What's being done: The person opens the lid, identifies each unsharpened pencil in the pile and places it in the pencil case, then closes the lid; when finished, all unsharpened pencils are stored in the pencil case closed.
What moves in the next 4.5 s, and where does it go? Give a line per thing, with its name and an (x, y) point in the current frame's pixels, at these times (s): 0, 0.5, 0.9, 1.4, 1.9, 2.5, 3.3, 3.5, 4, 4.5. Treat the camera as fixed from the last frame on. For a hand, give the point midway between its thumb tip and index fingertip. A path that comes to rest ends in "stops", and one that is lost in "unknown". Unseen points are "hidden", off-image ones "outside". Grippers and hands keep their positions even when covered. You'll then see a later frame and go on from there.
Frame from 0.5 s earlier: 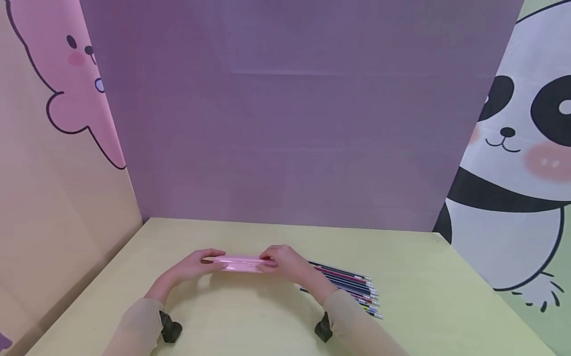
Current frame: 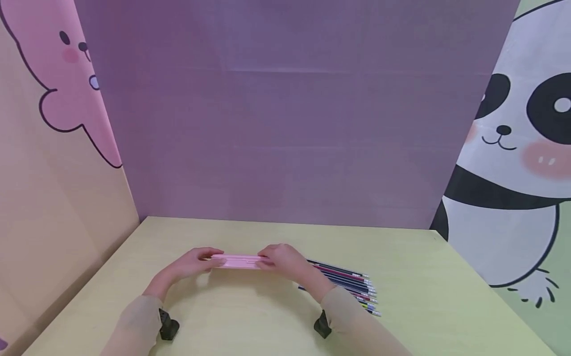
right hand: (270, 258) (272, 258) (269, 256) (269, 253) (269, 255) (270, 255) (281, 243) (287, 239) (297, 241) (299, 254)

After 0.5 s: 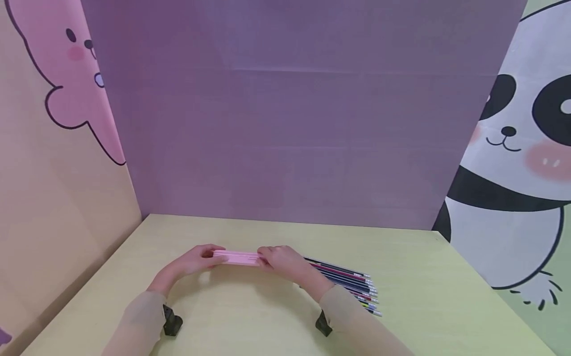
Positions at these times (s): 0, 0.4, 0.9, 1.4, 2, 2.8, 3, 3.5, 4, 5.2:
right hand: (273, 256) (271, 255) (270, 252) (271, 254) (272, 253) (283, 242) (289, 238) (299, 240) (300, 253) (299, 260)

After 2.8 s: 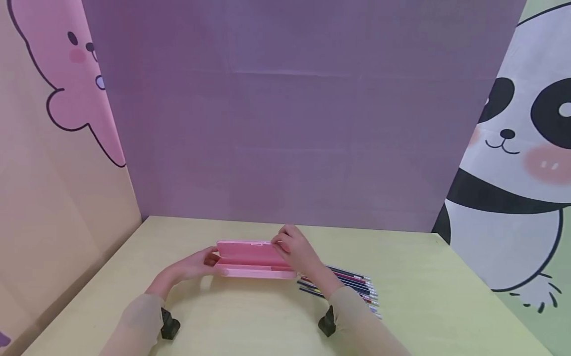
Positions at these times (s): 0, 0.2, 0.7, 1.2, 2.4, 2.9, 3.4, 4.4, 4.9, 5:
right hand: (283, 244) (289, 240) (299, 242) (300, 255) (299, 262) (299, 262) (299, 262) (306, 256) (328, 249) (331, 249)

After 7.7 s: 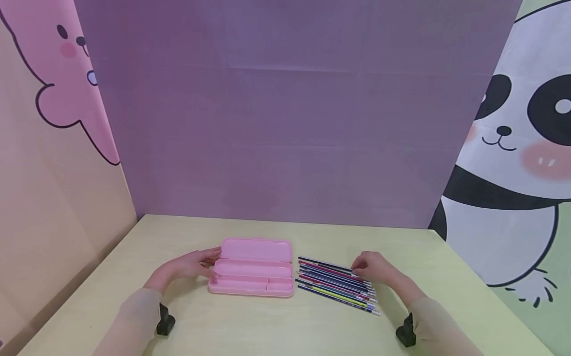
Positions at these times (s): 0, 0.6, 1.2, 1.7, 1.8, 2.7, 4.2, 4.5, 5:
dark blue pencil: (332, 265) (333, 260) (330, 252) (320, 250) (320, 249) (290, 261) (259, 260) (255, 263) (253, 262)
right hand: (361, 268) (363, 264) (360, 256) (352, 254) (351, 254) (321, 250) (296, 257) (290, 258) (287, 260)

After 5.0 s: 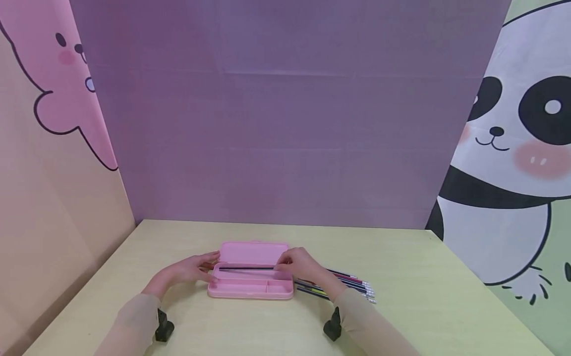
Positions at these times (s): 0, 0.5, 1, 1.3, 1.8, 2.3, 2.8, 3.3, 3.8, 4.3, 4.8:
right hand: (287, 265) (286, 266) (290, 266) (290, 266) (292, 266) (298, 260) (312, 254) (326, 254) (339, 259) (349, 266) (357, 273)

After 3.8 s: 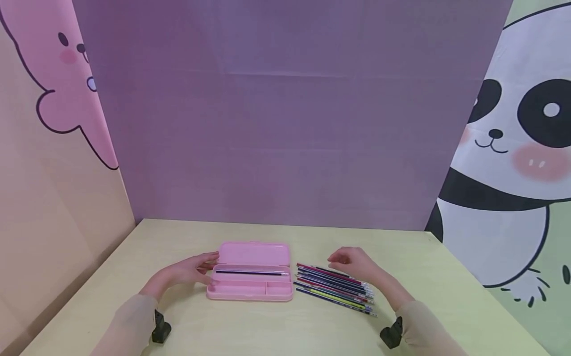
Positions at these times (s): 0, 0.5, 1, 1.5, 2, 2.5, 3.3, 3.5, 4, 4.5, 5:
red pencil: (329, 272) (329, 272) (329, 272) (329, 272) (329, 272) (330, 272) (325, 257) (320, 255) (306, 258) (291, 263) (278, 265)
right hand: (338, 261) (348, 267) (356, 274) (360, 276) (362, 277) (360, 276) (355, 264) (350, 262) (338, 262) (324, 263) (312, 263)

